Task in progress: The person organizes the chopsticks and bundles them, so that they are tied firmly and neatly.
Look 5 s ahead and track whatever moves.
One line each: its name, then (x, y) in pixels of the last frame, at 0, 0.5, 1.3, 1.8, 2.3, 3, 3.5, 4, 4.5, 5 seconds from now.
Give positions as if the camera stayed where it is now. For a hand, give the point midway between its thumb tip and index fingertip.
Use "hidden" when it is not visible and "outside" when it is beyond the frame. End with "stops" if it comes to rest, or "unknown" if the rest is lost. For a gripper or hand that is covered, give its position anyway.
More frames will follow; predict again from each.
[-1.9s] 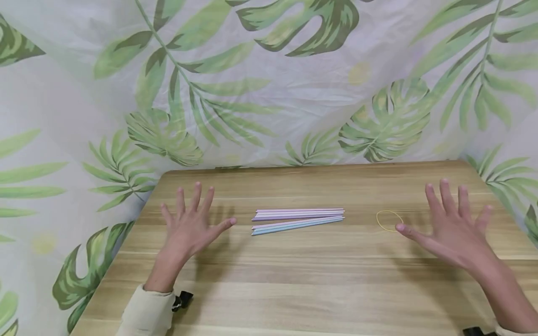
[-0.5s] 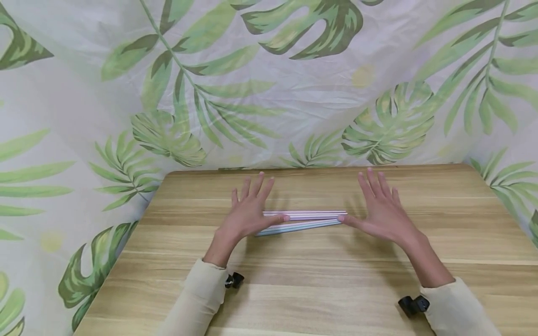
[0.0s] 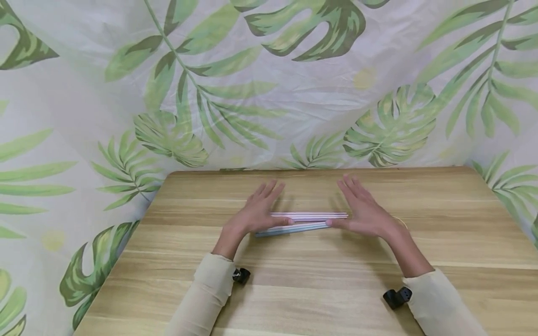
bundle of pastel chopsticks: (303, 222) (303, 222) (304, 222) (304, 227) (304, 231) (305, 234) (306, 235) (306, 236) stops
left hand: (278, 201) (278, 207) (273, 220) (269, 226) (266, 230) (267, 233) (267, 234) (269, 235) stops
right hand: (323, 200) (314, 207) (317, 220) (317, 224) (318, 227) (320, 233) (322, 234) (323, 237) (325, 240) (326, 241)

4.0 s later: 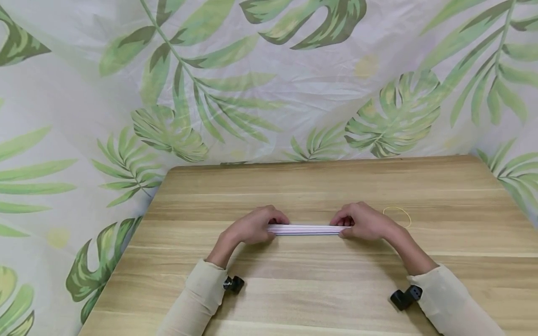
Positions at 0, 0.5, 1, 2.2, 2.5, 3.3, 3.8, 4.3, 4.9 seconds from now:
bundle of pastel chopsticks: (308, 230) (308, 232) (309, 233) (310, 233) (310, 234) (313, 211) (316, 204) (317, 204) (321, 200)
left hand: (270, 229) (271, 230) (273, 231) (274, 232) (274, 232) (273, 214) (276, 207) (283, 208) (291, 205)
right hand: (324, 230) (326, 233) (328, 235) (329, 237) (330, 237) (330, 213) (330, 206) (329, 205) (333, 201)

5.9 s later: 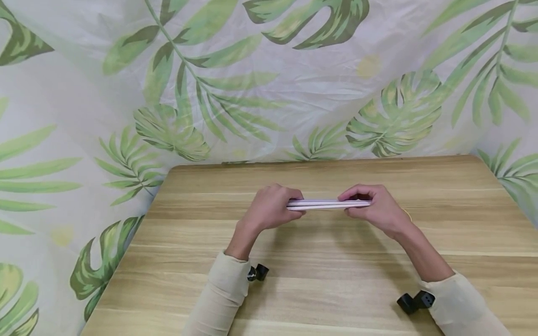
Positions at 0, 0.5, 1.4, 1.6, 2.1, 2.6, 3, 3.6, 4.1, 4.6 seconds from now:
yellow rubber band: (399, 217) (399, 217) (399, 217) (399, 217) (399, 217) (399, 217) (398, 216) (398, 217) (398, 218) (388, 212)
right hand: (331, 205) (328, 206) (366, 200) (372, 201) (385, 204) (384, 207) (382, 209) (381, 209) (381, 206) (372, 198)

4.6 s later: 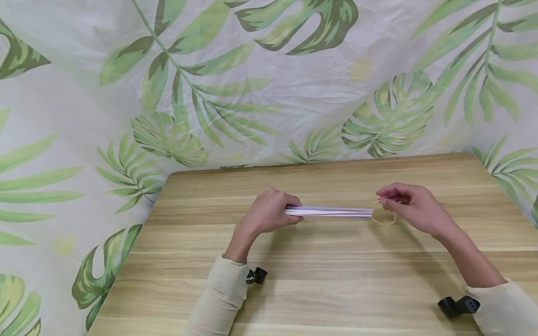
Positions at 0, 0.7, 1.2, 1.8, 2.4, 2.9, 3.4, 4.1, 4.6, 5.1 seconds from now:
bundle of pastel chopsticks: (322, 211) (323, 209) (319, 201) (317, 197) (320, 198) (319, 199) (321, 197) (325, 192) (327, 197) (326, 201)
yellow rubber band: (383, 212) (367, 211) (358, 206) (356, 206) (358, 214) (352, 218) (357, 217) (366, 205) (373, 207) (374, 208)
left hand: (291, 216) (293, 215) (291, 210) (290, 206) (290, 207) (290, 209) (291, 209) (293, 201) (294, 203) (293, 208)
right hand: (368, 198) (350, 202) (349, 211) (348, 216) (346, 217) (336, 229) (340, 214) (349, 200) (358, 195) (357, 197)

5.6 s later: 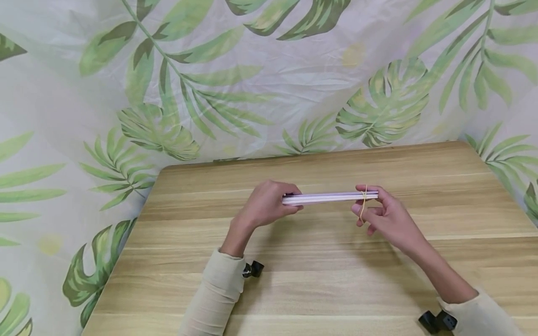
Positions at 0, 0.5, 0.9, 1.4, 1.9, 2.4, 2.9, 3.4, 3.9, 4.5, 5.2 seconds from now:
bundle of pastel chopsticks: (324, 197) (327, 200) (329, 194) (323, 190) (318, 188) (317, 190) (317, 184) (319, 186) (320, 190) (326, 197) (322, 197)
yellow rubber band: (364, 203) (362, 208) (362, 205) (356, 203) (351, 205) (348, 208) (353, 201) (352, 200) (368, 199) (365, 203) (358, 201)
left hand: (291, 205) (296, 206) (295, 204) (292, 199) (288, 198) (286, 200) (287, 197) (287, 194) (287, 196) (292, 203) (289, 201)
right hand: (343, 196) (341, 205) (345, 207) (342, 210) (332, 214) (328, 217) (338, 202) (340, 203) (351, 186) (344, 193) (344, 200)

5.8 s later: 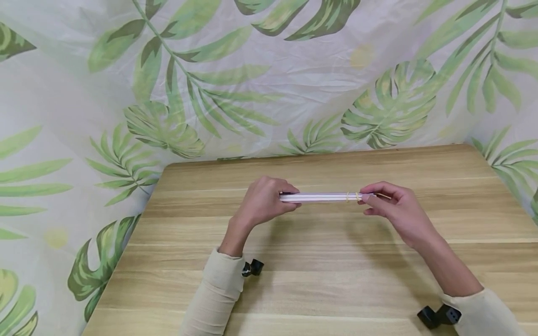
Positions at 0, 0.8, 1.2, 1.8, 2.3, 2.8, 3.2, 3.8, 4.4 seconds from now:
yellow rubber band: (354, 197) (344, 199) (343, 191) (342, 194) (342, 199) (337, 190) (342, 197) (342, 200) (340, 195)
right hand: (350, 195) (329, 200) (335, 191) (336, 194) (329, 199) (339, 190) (332, 198) (330, 201) (337, 197)

